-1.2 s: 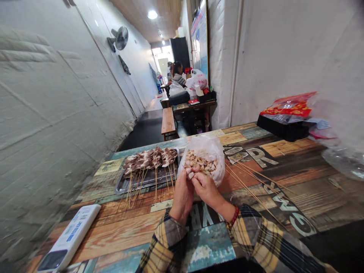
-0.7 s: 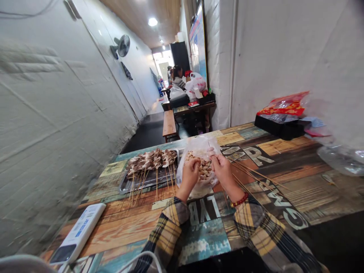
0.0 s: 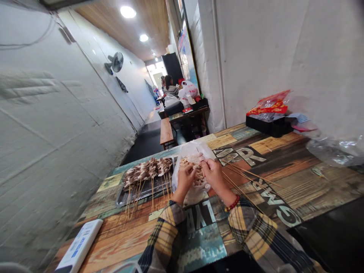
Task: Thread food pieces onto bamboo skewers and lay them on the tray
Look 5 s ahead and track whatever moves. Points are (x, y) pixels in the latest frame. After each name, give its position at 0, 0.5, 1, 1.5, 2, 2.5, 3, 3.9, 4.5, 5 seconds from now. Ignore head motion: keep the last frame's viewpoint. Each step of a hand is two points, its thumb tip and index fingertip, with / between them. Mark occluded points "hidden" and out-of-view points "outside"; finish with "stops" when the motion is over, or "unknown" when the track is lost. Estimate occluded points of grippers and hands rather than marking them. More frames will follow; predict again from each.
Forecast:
bamboo skewer with pale meat pieces: (202, 159) (194, 172) (200, 200) (201, 204) stops
pale meat piece: (195, 167) (184, 175) (188, 185) (187, 188) (187, 190) (187, 189) (187, 190) (190, 189) (191, 194) (192, 197)
left hand: (198, 169)/(198, 171) (184, 178)/(187, 174) (188, 187)/(191, 185) (187, 190)/(191, 190) (188, 191)/(192, 191) (187, 190)/(191, 189) (187, 191)/(191, 188) (191, 191)/(194, 191) (193, 194)/(195, 198) (194, 196)/(199, 201)
right hand: (202, 161)/(200, 167) (194, 174)/(195, 181) (200, 202)/(201, 208) (201, 210)/(202, 215) (201, 209)/(201, 214) (202, 210)/(202, 215) (202, 210)/(202, 215) (202, 210)/(202, 216) (203, 210)/(203, 216) (201, 207)/(201, 211)

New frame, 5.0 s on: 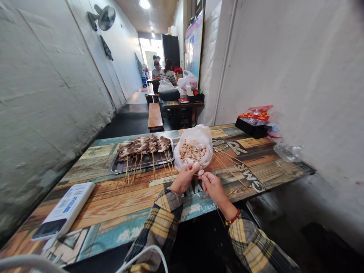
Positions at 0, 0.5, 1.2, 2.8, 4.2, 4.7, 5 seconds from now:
left hand: (200, 164)/(201, 170) (205, 167)/(205, 170) (204, 170)/(206, 169) (199, 160)/(202, 162) (204, 169)/(204, 166) (207, 169)/(205, 173) (201, 164)/(203, 165)

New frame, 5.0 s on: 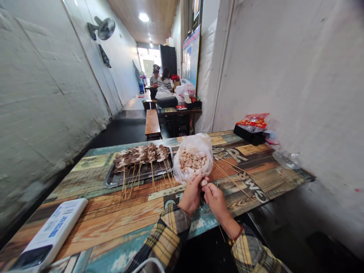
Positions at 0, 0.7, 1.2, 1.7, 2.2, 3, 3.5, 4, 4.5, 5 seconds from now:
bamboo skewer with pale meat pieces: (204, 183) (201, 183) (203, 184) (212, 178) (213, 175) (206, 183) (204, 186) (206, 185) (203, 185) (201, 186)
left hand: (204, 175)/(206, 176) (197, 169)/(200, 170) (200, 171)/(204, 173) (188, 164)/(190, 164) (196, 163)/(197, 163) (192, 169)/(192, 164) (187, 175)/(187, 171) (191, 168)/(191, 167) (191, 167)/(193, 166) (190, 166)/(191, 171)
right hand: (204, 185)/(202, 192) (203, 187)/(201, 193) (204, 187)/(202, 194) (215, 180)/(210, 185) (215, 179)/(209, 184) (207, 186)/(203, 192) (205, 189)/(203, 194) (206, 189)/(204, 194) (204, 189)/(201, 195) (203, 191)/(200, 196)

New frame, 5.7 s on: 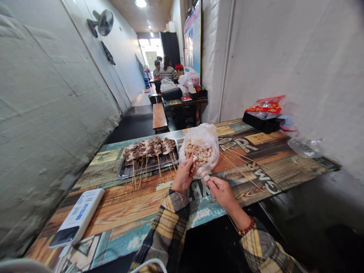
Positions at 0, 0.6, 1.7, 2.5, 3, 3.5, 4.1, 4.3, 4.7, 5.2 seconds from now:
bamboo skewer with pale meat pieces: (206, 177) (206, 178) (206, 178) (209, 175) (212, 173) stops
pale meat piece: (195, 159) (192, 160) (196, 162) (204, 164) (209, 165) hidden hidden hidden hidden hidden
right hand: (208, 181)/(205, 187) (207, 181)/(205, 188) (207, 182)/(206, 189) (210, 178)/(207, 183) (214, 175)/(211, 181) stops

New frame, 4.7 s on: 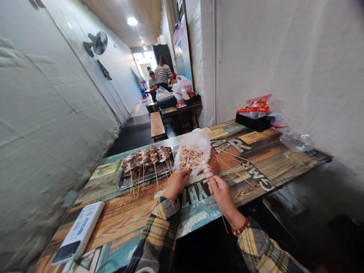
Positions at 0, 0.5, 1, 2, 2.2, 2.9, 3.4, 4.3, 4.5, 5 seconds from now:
bamboo skewer with pale meat pieces: (209, 174) (209, 175) (208, 173) (201, 180) (199, 182) stops
left hand: (189, 175)/(191, 177) (185, 168)/(186, 158) (190, 163)/(192, 164) (191, 168)/(190, 163) (191, 170)/(190, 164) (187, 168)/(188, 165) (185, 167)/(188, 164) (186, 168)/(187, 168) stops
right hand: (210, 177)/(207, 183) (210, 177)/(207, 183) (210, 176)/(206, 183) (203, 185)/(202, 190) (201, 187)/(201, 192) stops

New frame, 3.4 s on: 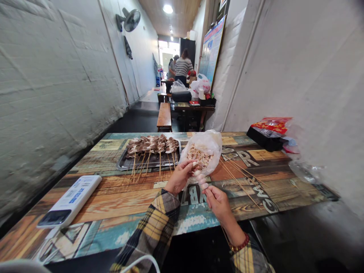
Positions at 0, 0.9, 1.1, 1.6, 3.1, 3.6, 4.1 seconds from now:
bamboo skewer with pale meat pieces: (203, 184) (203, 184) (203, 184) (203, 185) (203, 183) (205, 179) (198, 177)

